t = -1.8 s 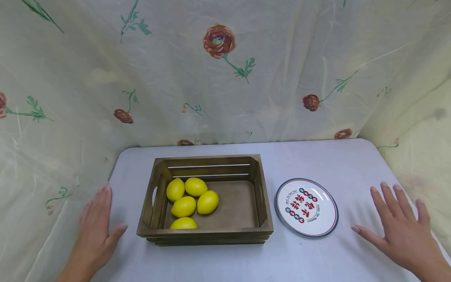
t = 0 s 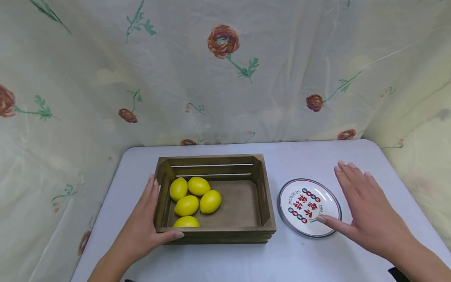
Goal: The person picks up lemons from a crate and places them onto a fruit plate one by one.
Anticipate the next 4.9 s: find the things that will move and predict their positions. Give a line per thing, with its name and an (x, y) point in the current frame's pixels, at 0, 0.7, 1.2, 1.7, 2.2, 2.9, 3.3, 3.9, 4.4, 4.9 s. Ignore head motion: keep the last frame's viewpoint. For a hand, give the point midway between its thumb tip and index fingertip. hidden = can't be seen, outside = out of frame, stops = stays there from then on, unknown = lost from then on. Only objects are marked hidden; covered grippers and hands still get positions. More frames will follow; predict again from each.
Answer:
right hand: (326, 192) (292, 185) (259, 188) (231, 180) (207, 185) (219, 196) (221, 198) (214, 199) (222, 199) (217, 201)

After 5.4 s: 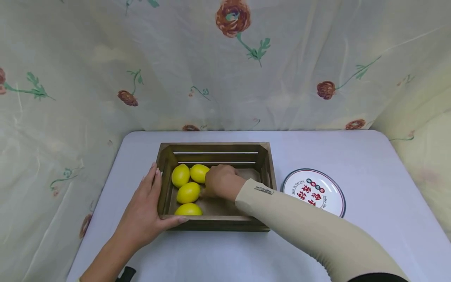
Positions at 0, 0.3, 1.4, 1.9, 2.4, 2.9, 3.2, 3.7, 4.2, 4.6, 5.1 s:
yellow lemon: hidden hidden (211, 192) (211, 192) (224, 182) (239, 179) (255, 178) (272, 186) (290, 189) (309, 188) (321, 190)
right hand: (215, 186) (220, 186) (221, 192) (219, 192) (228, 180) (240, 177) (254, 177) (271, 184) (286, 188) (302, 187) (315, 187)

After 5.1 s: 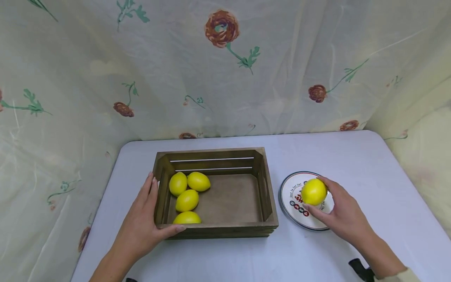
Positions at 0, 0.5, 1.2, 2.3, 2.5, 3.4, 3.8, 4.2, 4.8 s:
yellow lemon: (314, 192) (315, 198) (315, 198) (300, 192) stops
right hand: (310, 189) (312, 193) (312, 193) (308, 185) (305, 178) (257, 173) (235, 175) (218, 174) (188, 182)

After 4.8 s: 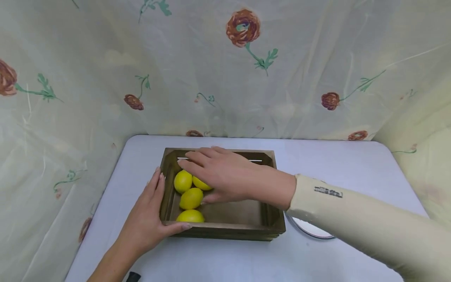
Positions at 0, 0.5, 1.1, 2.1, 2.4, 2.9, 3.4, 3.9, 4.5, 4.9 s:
yellow lemon: (202, 182) (202, 182) (199, 180) hidden hidden hidden hidden (207, 190) (201, 190) (212, 186)
right hand: (199, 180) (193, 173) (191, 172) (203, 181) (208, 180) (208, 182) (209, 183) (210, 183) (207, 186) (215, 185)

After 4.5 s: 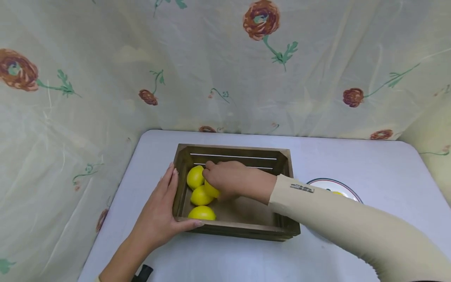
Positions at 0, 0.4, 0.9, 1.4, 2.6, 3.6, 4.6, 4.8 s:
yellow lemon: (213, 187) (224, 184) (251, 177) (300, 178) (326, 203) (316, 203) (317, 202) (316, 199)
right hand: (219, 184) (228, 184) (251, 178) (296, 178) (321, 200) (313, 200) (313, 197) (314, 196)

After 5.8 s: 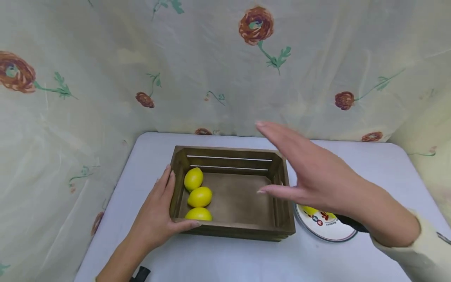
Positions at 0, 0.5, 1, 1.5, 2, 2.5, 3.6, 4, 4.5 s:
yellow lemon: (200, 197) (200, 197) (200, 197) (197, 198) (203, 200) (213, 203) (218, 203) (214, 198) (219, 191)
right hand: (263, 159) (211, 168) (197, 180) (204, 194) (211, 193) (221, 194) (228, 202) (225, 199) (226, 192)

